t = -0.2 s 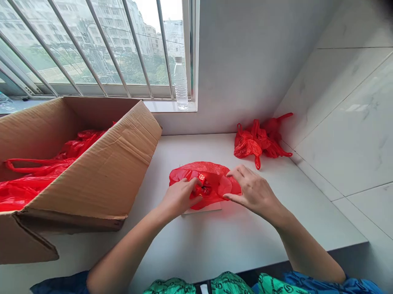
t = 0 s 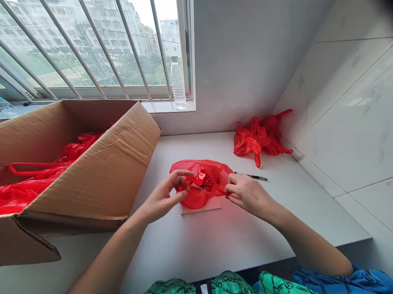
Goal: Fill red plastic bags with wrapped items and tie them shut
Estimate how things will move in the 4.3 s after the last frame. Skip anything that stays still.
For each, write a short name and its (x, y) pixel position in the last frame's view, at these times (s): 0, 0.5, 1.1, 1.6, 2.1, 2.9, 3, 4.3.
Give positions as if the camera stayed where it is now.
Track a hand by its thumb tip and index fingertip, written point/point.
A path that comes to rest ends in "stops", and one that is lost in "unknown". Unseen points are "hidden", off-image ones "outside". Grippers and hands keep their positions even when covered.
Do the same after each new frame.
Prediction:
red plastic bag: (201, 184) (195, 170) (196, 186) (198, 178) (196, 181) (196, 188) stops
left hand: (191, 193)/(197, 182) (144, 127)/(133, 113) (194, 153)/(204, 144) (198, 160)/(200, 149) (192, 153)/(200, 152) (171, 164)/(167, 157) (175, 173)/(172, 164) (198, 185)/(198, 175)
right hand: (227, 197)/(229, 197) (246, 120)/(242, 124) (187, 161)/(191, 157) (207, 138)/(202, 148) (200, 157)/(203, 157) (237, 188)/(232, 184) (233, 188)/(232, 171) (196, 194)/(197, 171)

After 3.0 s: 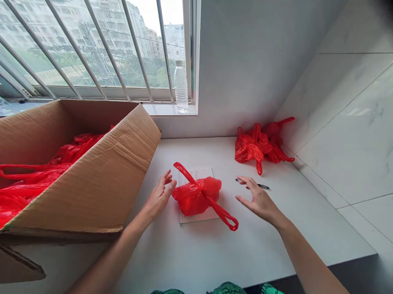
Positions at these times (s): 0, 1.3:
left hand: (176, 180)/(172, 169) (199, 192)/(199, 181)
right hand: (236, 196)/(235, 179) (196, 201)/(198, 177)

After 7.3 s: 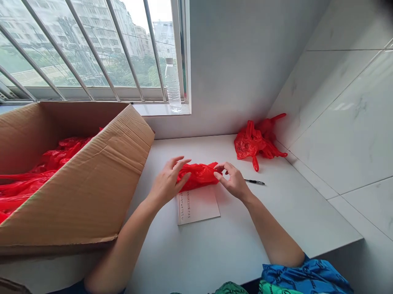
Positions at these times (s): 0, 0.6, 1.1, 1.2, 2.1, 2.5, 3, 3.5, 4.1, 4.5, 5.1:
red plastic bag: (198, 176) (198, 172) (190, 180) (190, 180) (196, 185) (199, 182) (198, 185) stops
left hand: (187, 172)/(189, 161) (182, 167)/(180, 152) (173, 170)/(176, 171) (171, 172)/(171, 173) (185, 188)/(181, 184) (188, 179)/(187, 175) (193, 192)/(195, 178) (184, 177)/(187, 171) (197, 193)/(195, 183) (196, 189)/(194, 181) (187, 181)/(187, 182)
right hand: (216, 173)/(215, 171) (229, 165)/(231, 160) (206, 179)/(212, 183) (204, 187)/(210, 181) (213, 192)/(211, 175) (213, 180)/(210, 166) (215, 186)/(209, 172) (206, 180)/(206, 177) (206, 182)/(206, 176) (209, 178)/(206, 175) (209, 180)/(209, 176)

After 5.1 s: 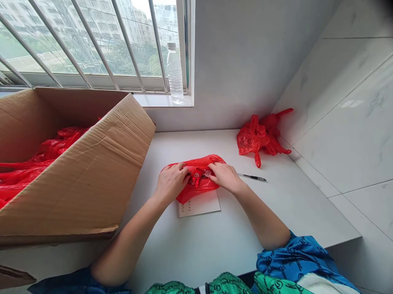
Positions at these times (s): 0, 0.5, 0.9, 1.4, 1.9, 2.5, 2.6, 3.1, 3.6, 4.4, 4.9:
red plastic bag: (197, 179) (197, 181) (196, 181) (196, 178) (194, 182) (194, 178) (195, 178) (194, 181) (194, 178) (196, 165) (199, 179)
black and white patterned candy: (207, 174) (199, 169) (203, 169) (203, 174) hidden hidden hidden hidden hidden hidden hidden
red and white wrapped candy: hidden hidden (190, 174) (195, 171) (201, 167) (199, 168) (199, 171) (195, 172) (191, 172) hidden hidden
left hand: (187, 175)/(188, 176) (195, 166)/(196, 166) (185, 168)/(188, 170) (186, 170)/(189, 170) (193, 166)/(195, 160) (189, 184)/(189, 179) (194, 181)/(190, 175) (195, 172)/(197, 168) (181, 192)/(180, 182) (153, 137)/(151, 124) (199, 162)/(206, 150)
right hand: (210, 174)/(210, 171) (199, 173)/(199, 177) (205, 172)/(208, 177) (204, 170)/(205, 169) (203, 161)/(203, 168) (205, 167)/(201, 166) (203, 167)/(204, 172) (200, 165)/(203, 173) (210, 173)/(209, 169) (243, 127)/(240, 129) (188, 171)/(185, 147)

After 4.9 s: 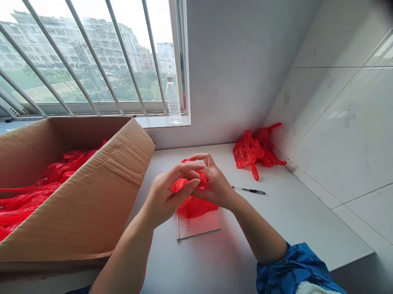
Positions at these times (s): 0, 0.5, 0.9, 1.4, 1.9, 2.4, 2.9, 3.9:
red plastic bag: (195, 196) (200, 195) (199, 195) (196, 197) (192, 202) (197, 205) (198, 204) (198, 216)
left hand: (195, 180)/(200, 168) (200, 175)/(203, 163) (193, 165)/(200, 162) (189, 167)/(194, 164) (168, 181)/(163, 172) (197, 195)/(198, 181) (196, 199)/(194, 184) (199, 215)/(196, 205)
right hand: (186, 189)/(183, 166) (211, 154)/(201, 160) (202, 172)/(199, 174) (204, 179)/(210, 182) (232, 201)/(232, 207) (194, 202)/(195, 178) (195, 202)/(196, 184) (203, 212)/(204, 213)

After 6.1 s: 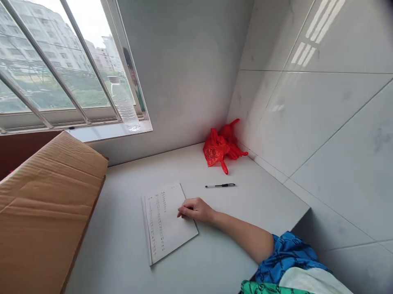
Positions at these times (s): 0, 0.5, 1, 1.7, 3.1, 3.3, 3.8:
red plastic bag: (216, 149) (216, 150) (183, 163) (176, 204) (174, 208) (167, 201) (163, 221)
right hand: (179, 210)/(178, 217) (217, 156)/(220, 155) (199, 160)/(193, 160) (184, 210)/(186, 204) (185, 198)/(185, 196) (198, 184)/(199, 187) (184, 206)/(179, 206)

